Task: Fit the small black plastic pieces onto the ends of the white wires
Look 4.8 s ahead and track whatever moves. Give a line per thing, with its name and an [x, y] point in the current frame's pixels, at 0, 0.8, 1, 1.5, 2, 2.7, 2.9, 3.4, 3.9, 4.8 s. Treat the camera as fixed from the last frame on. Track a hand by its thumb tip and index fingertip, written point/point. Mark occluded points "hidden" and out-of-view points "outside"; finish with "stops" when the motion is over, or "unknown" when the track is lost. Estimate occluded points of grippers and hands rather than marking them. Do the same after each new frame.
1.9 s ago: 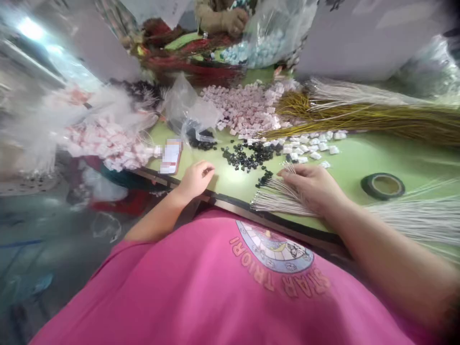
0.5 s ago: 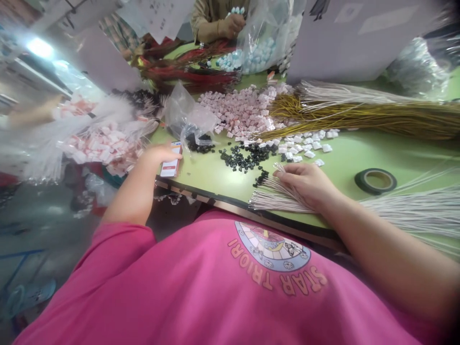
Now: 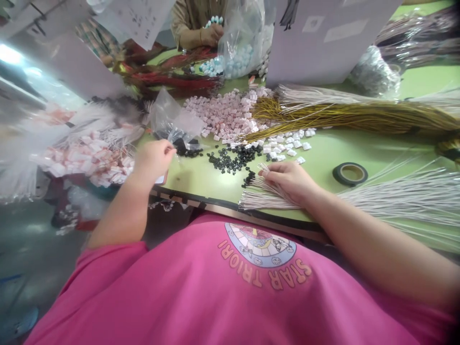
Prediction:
small black plastic piece: hidden hidden hidden [217, 154] [258, 170] [259, 171] [261, 175] hidden hidden hidden
small black plastic piece: hidden hidden hidden hidden hidden hidden hidden hidden [221, 147] [257, 171]
left hand: [177, 152]/[173, 150] [213, 151]/[215, 155] [207, 151]/[214, 151] [217, 156]/[219, 155] [258, 171]/[258, 168] [261, 174]/[259, 170] [260, 178]/[261, 174] [225, 156]/[230, 153] [220, 152]/[223, 147] [258, 176]/[256, 170]

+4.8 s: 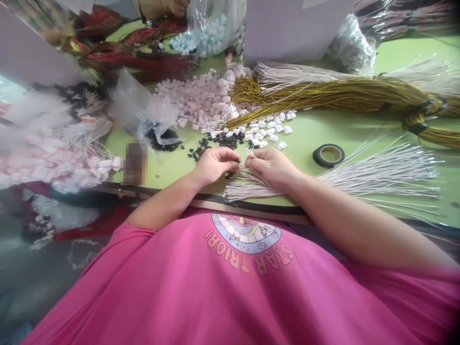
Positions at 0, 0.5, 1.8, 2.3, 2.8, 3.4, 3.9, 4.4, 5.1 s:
small black plastic piece: hidden hidden hidden hidden hidden [209, 138] [239, 159] [242, 160] [239, 163]
left hand: [240, 166]/[238, 160] [241, 167]/[242, 162] [235, 159]/[235, 158] [239, 164]/[240, 158] [233, 164]/[235, 161] [209, 142]/[208, 139] [242, 163]/[235, 157] [246, 165]/[241, 158] [238, 166]/[238, 162]

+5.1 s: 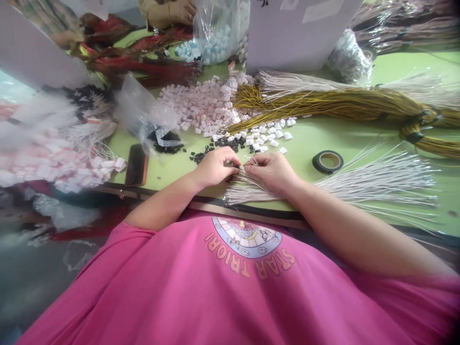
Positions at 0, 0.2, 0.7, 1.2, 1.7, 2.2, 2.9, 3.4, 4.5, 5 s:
small black plastic piece: hidden hidden [212, 143] [241, 161] [241, 164] [238, 167] hidden hidden hidden hidden
small black plastic piece: hidden hidden hidden hidden hidden hidden [209, 149] [246, 163] stops
left hand: [239, 170]/[238, 166] [214, 152]/[216, 145] [213, 147]/[215, 147] [242, 166]/[240, 160] [243, 168]/[240, 163] [234, 169]/[237, 163] [208, 154]/[210, 152] [249, 167]/[244, 163] [246, 166]/[243, 161] [245, 165]/[243, 160]

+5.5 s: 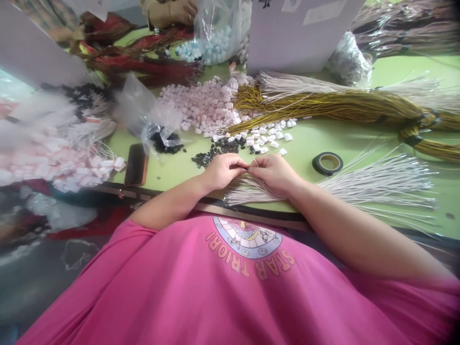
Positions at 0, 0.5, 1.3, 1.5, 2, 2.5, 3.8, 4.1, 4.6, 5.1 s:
bundle of white wires: [262, 192] [262, 189] [261, 191] [260, 191] [259, 194] [260, 194] [258, 193] [260, 194] [269, 191] [284, 184]
left hand: [244, 170]/[247, 168] [200, 152]/[203, 151] [240, 169]/[235, 166] [243, 170]/[240, 163] [243, 170]/[243, 167] [240, 169]/[244, 168] [217, 191]/[223, 188] [236, 203]/[237, 195] [239, 207]/[236, 198] [256, 203]/[257, 199]
right hand: [249, 170]/[250, 175] [252, 164]/[250, 164] [250, 168]/[250, 171] [251, 170]/[250, 173] [252, 170]/[250, 177] [251, 169]/[249, 173] [239, 187]/[251, 189] [242, 181]/[251, 183] [245, 173]/[254, 177] [267, 150]/[284, 153]

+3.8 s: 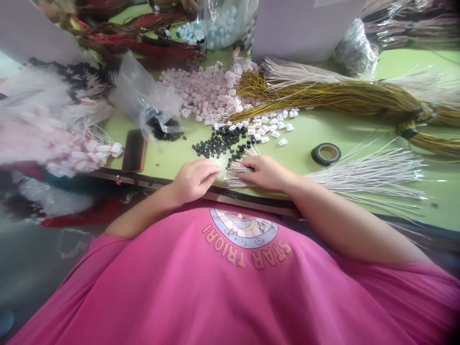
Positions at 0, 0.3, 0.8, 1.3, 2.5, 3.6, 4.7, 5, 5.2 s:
bundle of white wires: [257, 180] [260, 182] [268, 178] [284, 172] [271, 178] stops
small black plastic piece: hidden hidden hidden hidden [210, 135] [239, 156] hidden hidden hidden
small black plastic piece: hidden hidden hidden hidden hidden hidden [200, 144] [235, 159] [236, 157]
left hand: [218, 177]/[223, 173] [236, 190]/[237, 182] [238, 194]/[236, 185] [255, 190]/[256, 187] [211, 140]/[209, 139] [240, 159]/[236, 154] [201, 148]/[203, 147] [234, 163]/[235, 158] [238, 160]/[236, 156]
right hand: [239, 174]/[251, 176] [242, 168]/[252, 170] [246, 160]/[254, 164] [269, 137]/[286, 140] [246, 161]/[251, 161] [246, 158]/[254, 162] [240, 165]/[242, 165] [242, 162]/[242, 163] [244, 160]/[248, 164]

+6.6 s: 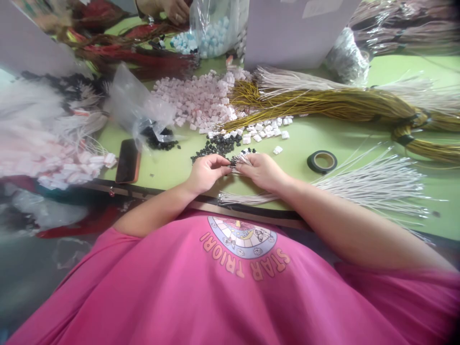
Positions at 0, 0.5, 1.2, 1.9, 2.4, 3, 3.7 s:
small black plastic piece: hidden hidden [212, 158] [233, 168] [234, 169] hidden hidden
small black plastic piece: hidden hidden hidden hidden hidden [210, 157] [227, 165]
left hand: [233, 170]/[229, 166] [228, 173]/[227, 170] [206, 157]/[211, 158] [235, 172]/[231, 165] [236, 173]/[232, 168] [207, 160]/[212, 158] [224, 167]/[225, 163]

